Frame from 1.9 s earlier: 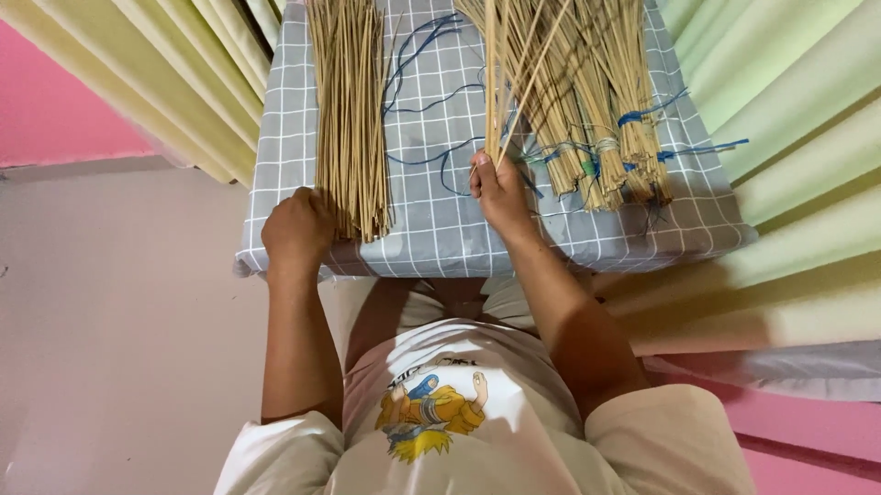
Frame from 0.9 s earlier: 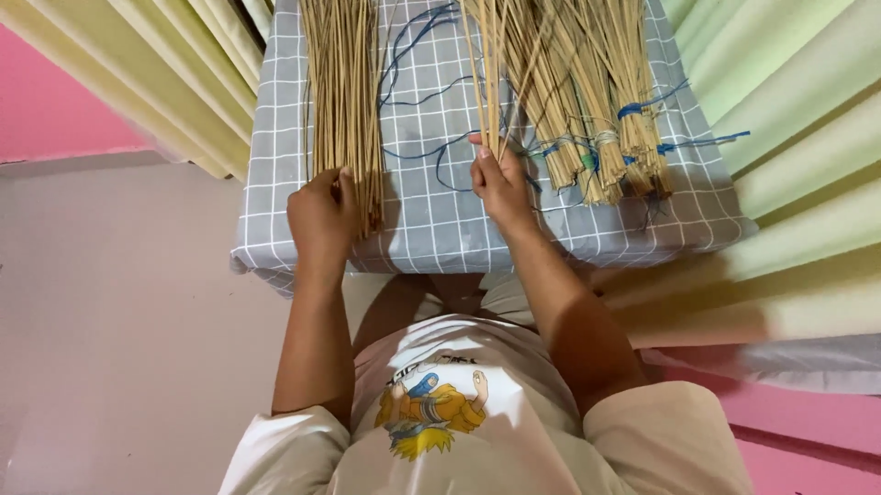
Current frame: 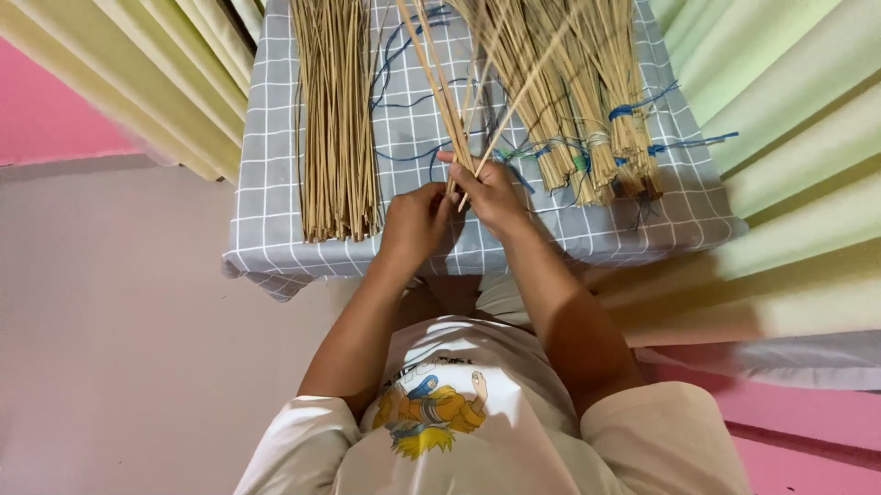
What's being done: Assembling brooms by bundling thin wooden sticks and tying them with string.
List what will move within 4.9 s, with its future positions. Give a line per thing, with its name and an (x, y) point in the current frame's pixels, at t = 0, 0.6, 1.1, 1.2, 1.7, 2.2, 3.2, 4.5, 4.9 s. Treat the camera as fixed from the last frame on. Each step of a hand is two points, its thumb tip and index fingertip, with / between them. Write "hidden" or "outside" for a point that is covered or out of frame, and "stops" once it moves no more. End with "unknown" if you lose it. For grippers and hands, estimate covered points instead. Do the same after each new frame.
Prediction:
small handful of thin sticks: (461, 99) (484, 88) (475, 95) (469, 97) (476, 80) (478, 90) (495, 90) (486, 88) (462, 82)
left hand: (450, 200)/(451, 191) (379, 187)/(384, 189) (396, 192)/(392, 188) (429, 203)/(430, 194) (349, 196)/(347, 199) (475, 190)/(471, 176) (374, 186)/(369, 183) (279, 186)/(277, 179) (300, 196)/(297, 203)
right hand: (451, 164)/(440, 155) (470, 151)/(458, 169) (457, 158)/(447, 170) (451, 163)/(441, 173) (476, 148)/(468, 146) (471, 153)/(459, 152) (468, 160)/(471, 147) (474, 154)/(464, 142) (452, 158)/(446, 133)

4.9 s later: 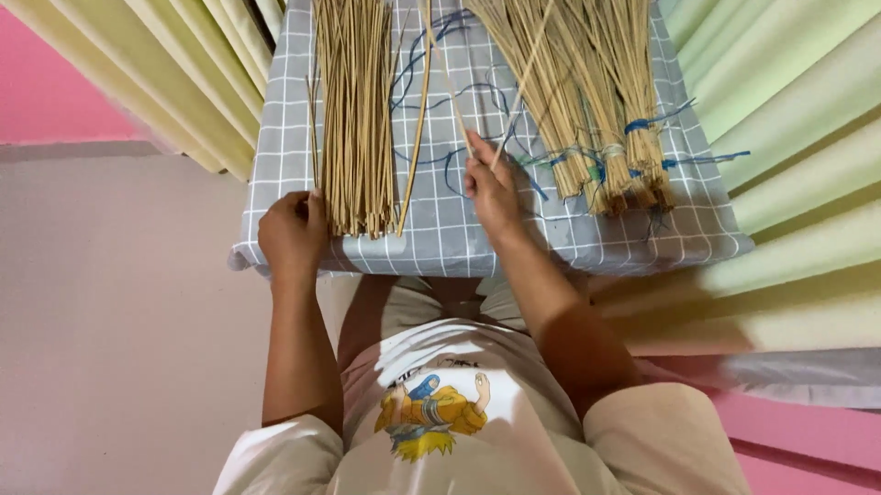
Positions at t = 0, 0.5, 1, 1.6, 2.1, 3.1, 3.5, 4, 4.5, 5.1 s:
bundle of thin wooden sticks: hidden hidden hidden hidden (568, 75) (588, 65) (547, 65) (533, 60) (648, 43) (705, 56)
thin blue string: (447, 162) (447, 162) (447, 162) (447, 162) (447, 162) (447, 162) (447, 162) (511, 126) (480, 117) (504, 126)
white binding string: hidden hidden hidden hidden hidden (602, 136) (564, 137) (556, 127) (633, 85) (695, 96)
single curved wooden stick: (420, 117) (422, 102) (420, 96) (403, 99) (398, 103) hidden hidden hidden hidden hidden
left hand: (318, 192)/(313, 200) (322, 189)/(316, 197) (320, 183)/(314, 194) (347, 149)/(323, 139) (343, 141)/(321, 122) (317, 130)/(322, 124) (352, 133)/(350, 119) (490, 154)/(498, 126) (417, 120)/(419, 120) (276, 10)/outside
right hand: (471, 163)/(465, 138) (421, 156)/(418, 131) (388, 186)/(381, 175) (405, 176)/(402, 162) (403, 177)/(395, 155) (592, 134)/(607, 92) (539, 140)/(585, 86) (561, 132)/(576, 94) (634, 93)/(679, 48) (695, 108)/(742, 66)

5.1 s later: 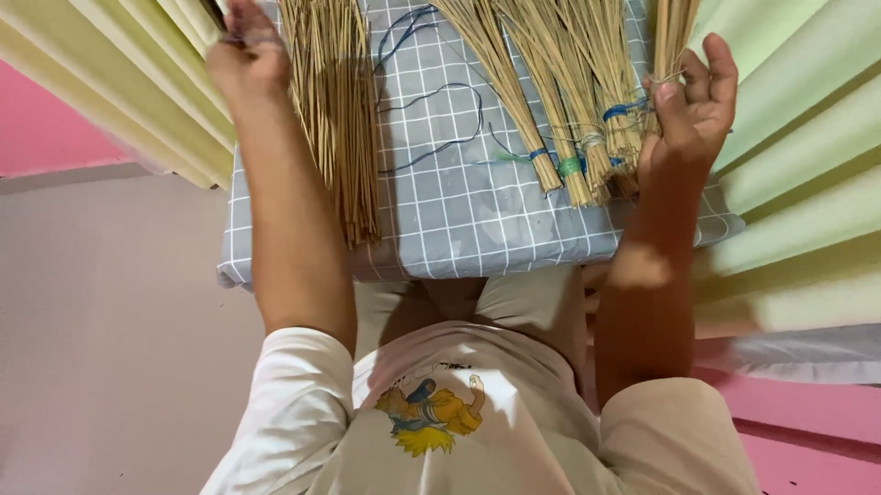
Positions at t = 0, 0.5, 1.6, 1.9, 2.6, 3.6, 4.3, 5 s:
bundle of thin wooden sticks: (672, 36) (583, 36) (595, 51) (603, 61) (551, 69) (433, 90) (433, 105) (420, 109)
thin blue string: (475, 124) hidden (488, 114) (499, 90) (480, 109) (469, 136) stops
white binding string: (666, 78) (568, 83) (588, 108) (594, 114) (544, 133) (460, 192) (455, 219) (456, 218)
left hand: (240, 23)/(222, 10) (487, 95)/(487, 84) (472, 122)/(466, 108) (470, 37)/(472, 53) (425, 121)/(447, 78) (443, 191)/(439, 192) (411, 185)/(416, 163) (347, 169)/(352, 156)
right hand: (667, 91)/(711, 43) (566, 88)/(603, 38) (584, 116)/(625, 65) (590, 122)/(630, 75) (550, 139)/(565, 98) (465, 205)/(477, 149) (473, 228)/(475, 166) (458, 229)/(466, 173)

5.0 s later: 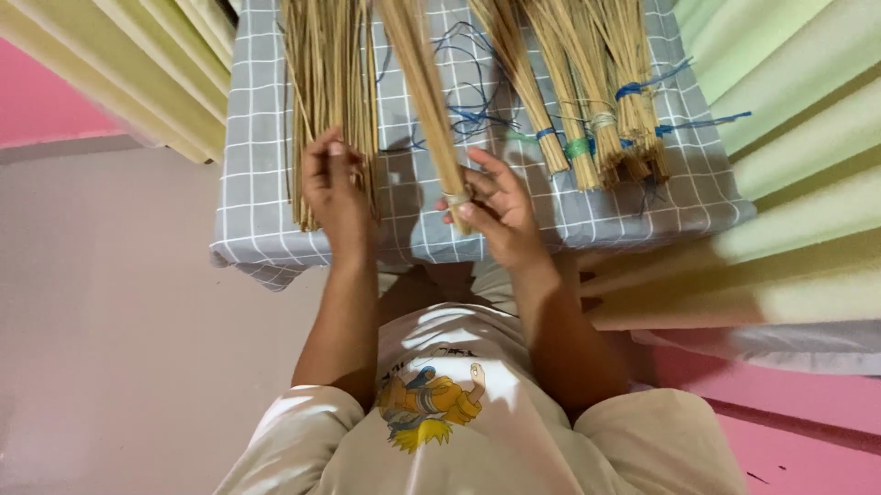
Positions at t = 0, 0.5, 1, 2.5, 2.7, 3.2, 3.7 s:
bundle of thin wooden sticks: (421, 83) (319, 133) (355, 141) (265, 171) (266, 168) (250, 186) (259, 183)
white binding string: (457, 201) (431, 230) (403, 260) (379, 164) (393, 168) (378, 179) (399, 176)
left hand: (343, 147)/(349, 133) (369, 146)/(369, 149) (386, 150)/(387, 146) (305, 152)/(311, 146) (318, 155)/(323, 152) (281, 165)/(292, 165) (303, 159)/(308, 164)
right hand: (459, 212)/(469, 154) (405, 233)/(403, 203) (411, 282)/(410, 286) (512, 183)/(514, 206) (511, 161)/(511, 179) (540, 145)/(534, 159) (534, 149)/(525, 154)

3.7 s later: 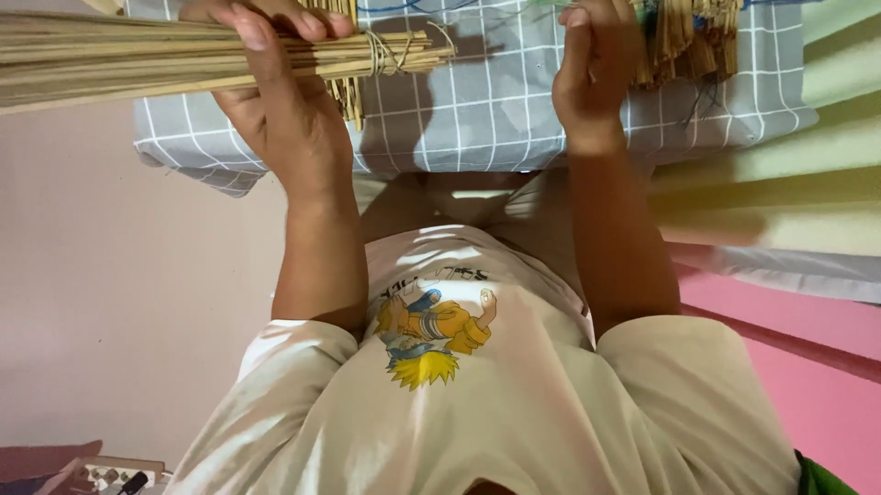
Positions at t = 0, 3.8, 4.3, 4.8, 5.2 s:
bundle of thin wooden sticks: (179, 59) (115, 96) (272, 18) (450, 1) outside
left hand: (250, 18)/(259, 27) (18, 78)/(89, 97) outside/(316, 11) outside outside/(457, 4)

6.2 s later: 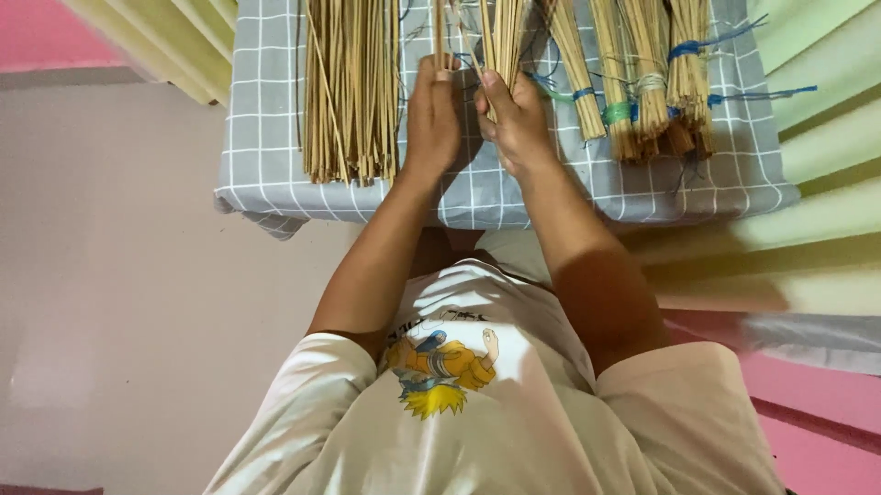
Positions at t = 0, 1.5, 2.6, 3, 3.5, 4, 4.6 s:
bundle of thin wooden sticks: (498, 39) outside outside outside outside outside outside
left hand: (439, 70)/(459, 69) (474, 86)/(479, 98) (401, 110)/(376, 72) (476, 124)/(478, 118) (383, 101)/(385, 104) (367, 111)/(365, 122) (364, 129)/(353, 113)
right hand: (486, 70)/(485, 77) (492, 65)/(484, 86) (492, 69)/(490, 77) (483, 77)/(478, 92) (513, 59)/(504, 71) (504, 63)/(496, 74) (504, 64)/(495, 74)

